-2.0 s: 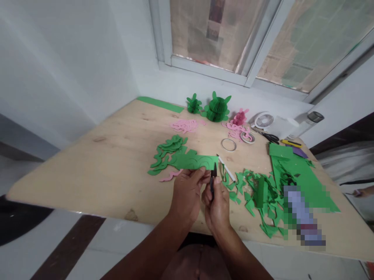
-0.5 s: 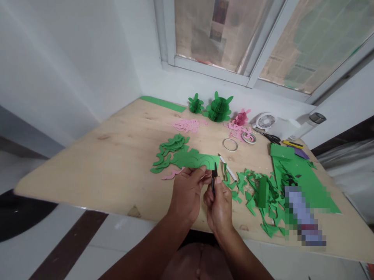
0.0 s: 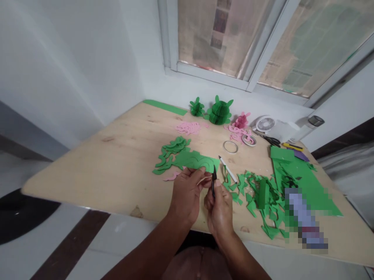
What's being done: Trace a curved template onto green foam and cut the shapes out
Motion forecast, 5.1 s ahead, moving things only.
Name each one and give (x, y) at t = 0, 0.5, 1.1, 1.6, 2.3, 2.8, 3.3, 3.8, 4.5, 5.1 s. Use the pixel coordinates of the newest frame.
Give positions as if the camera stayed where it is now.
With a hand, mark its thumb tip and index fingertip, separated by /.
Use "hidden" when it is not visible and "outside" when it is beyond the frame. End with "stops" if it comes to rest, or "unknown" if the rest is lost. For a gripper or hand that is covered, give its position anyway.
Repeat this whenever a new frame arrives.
left hand: (208, 169)/(203, 169) (214, 170)/(208, 172) (214, 169)/(208, 171) (216, 170)/(210, 172) (215, 170)/(209, 173) (214, 172)/(209, 176) (212, 172)/(209, 177) (213, 173)/(210, 176) (211, 175)/(209, 180) (211, 177)/(211, 182)

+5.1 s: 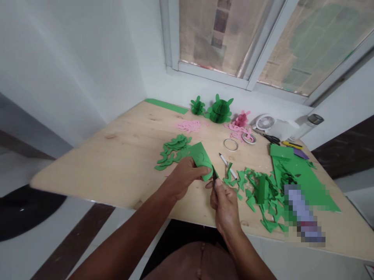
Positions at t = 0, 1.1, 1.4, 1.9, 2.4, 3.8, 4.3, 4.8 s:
green foam piece with traced curves: (200, 158) (203, 159) (204, 158) (205, 159) (205, 161) (208, 162) (212, 163) (218, 167)
left hand: (211, 171)/(211, 175) (211, 174)/(210, 176) (211, 174)/(210, 176) (212, 171)/(210, 173) (210, 171)/(210, 173) (211, 174)/(210, 177) (215, 173)/(211, 175) (221, 177)/(212, 179)
right hand: (218, 180)/(207, 191) (220, 181)/(208, 193) (219, 179)/(209, 190) (218, 180)/(208, 191) (218, 180)/(207, 192) (218, 181)/(207, 192) (221, 182)/(210, 193) (224, 185)/(213, 197)

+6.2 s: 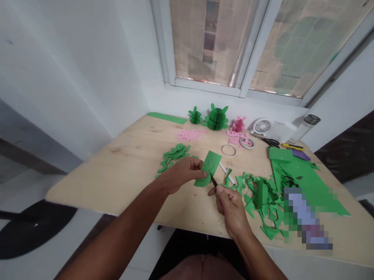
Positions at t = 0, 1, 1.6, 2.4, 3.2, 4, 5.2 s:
green foam piece with traced curves: (208, 168) (233, 163) (240, 158) (221, 168) (218, 191) (213, 204) (209, 203)
small dark scissors: (214, 182) (234, 176) (239, 170) (226, 181) (241, 197) (229, 209) hidden
left hand: (212, 176)/(204, 178) (236, 172)/(234, 175) (244, 165)/(240, 168) (223, 178)/(224, 179) (223, 201)/(222, 196) (218, 209)/(217, 203) (210, 203)/(206, 208)
right hand: (217, 186)/(208, 197) (240, 180)/(228, 191) (245, 174)/(234, 185) (231, 184)/(221, 196) (237, 203)/(229, 199) (222, 211)/(222, 218) unknown

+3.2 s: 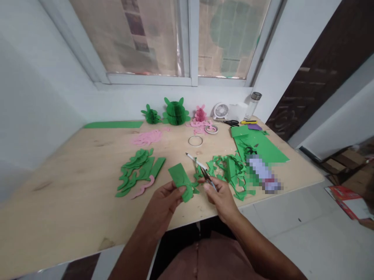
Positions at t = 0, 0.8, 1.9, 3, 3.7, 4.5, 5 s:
green foam piece with traced curves: (182, 181) (179, 196) (172, 196) (182, 203) (178, 206) (182, 206) (183, 208)
small dark scissors: (207, 178) (198, 193) hidden (202, 198) (198, 198) (199, 195) hidden
left hand: (188, 188)/(188, 184) (185, 197)/(185, 192) (173, 196)/(171, 202) (183, 199)/(182, 207) (178, 206)/(178, 208) (181, 203)/(182, 206) (184, 205)/(182, 211)
right hand: (202, 185)/(198, 184) (192, 198)/(194, 203) unknown

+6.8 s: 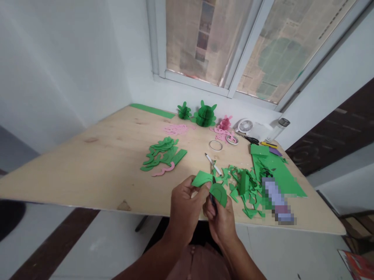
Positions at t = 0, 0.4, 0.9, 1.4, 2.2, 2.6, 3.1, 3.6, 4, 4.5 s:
green foam piece with traced curves: (210, 187) (209, 186) (208, 186) (208, 185) (204, 185) (203, 183) (201, 176) (200, 171) (199, 168) (200, 167)
small dark scissors: (212, 198) (211, 197) (210, 197) (210, 186) (208, 182) (208, 181) (206, 175) (206, 172) stops
left hand: (211, 185)/(209, 188) (209, 185)/(208, 189) (208, 185)/(207, 187) (208, 184)/(206, 188) (204, 182)/(203, 183) (203, 180)/(203, 182) (203, 174)/(204, 175) (204, 164)/(205, 165) (203, 161)/(204, 163) (203, 161)/(200, 165)
right hand: (215, 192)/(213, 206) (214, 190)/(212, 207) (211, 191)/(210, 205) (212, 190)/(204, 199) (210, 189)/(210, 204) (211, 187)/(210, 203) (210, 180)/(209, 197) (209, 176)/(211, 192) (208, 172)/(212, 190) (209, 172)/(211, 189)

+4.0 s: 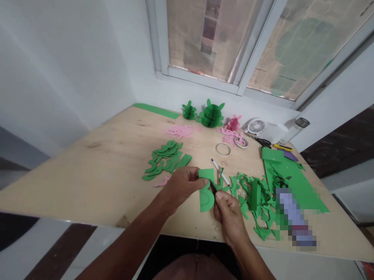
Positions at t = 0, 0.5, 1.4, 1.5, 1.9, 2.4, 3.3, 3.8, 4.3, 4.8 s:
left hand: (211, 182)/(212, 184) (211, 180)/(208, 184) (216, 178)/(210, 181) (216, 178)/(210, 181) (217, 179)/(210, 182) (217, 179)/(211, 184) (213, 179)/(206, 184) (212, 180)/(205, 184) (210, 180)/(204, 182) (210, 176)/(207, 178)
right hand: (217, 192)/(221, 212) (218, 191)/(220, 210) (220, 187)/(218, 200) (221, 187)/(219, 201) (221, 189)/(219, 202) (221, 189)/(214, 200) (218, 189)/(210, 201) (217, 189)/(209, 201) (216, 189)/(209, 201) (217, 189)/(213, 203)

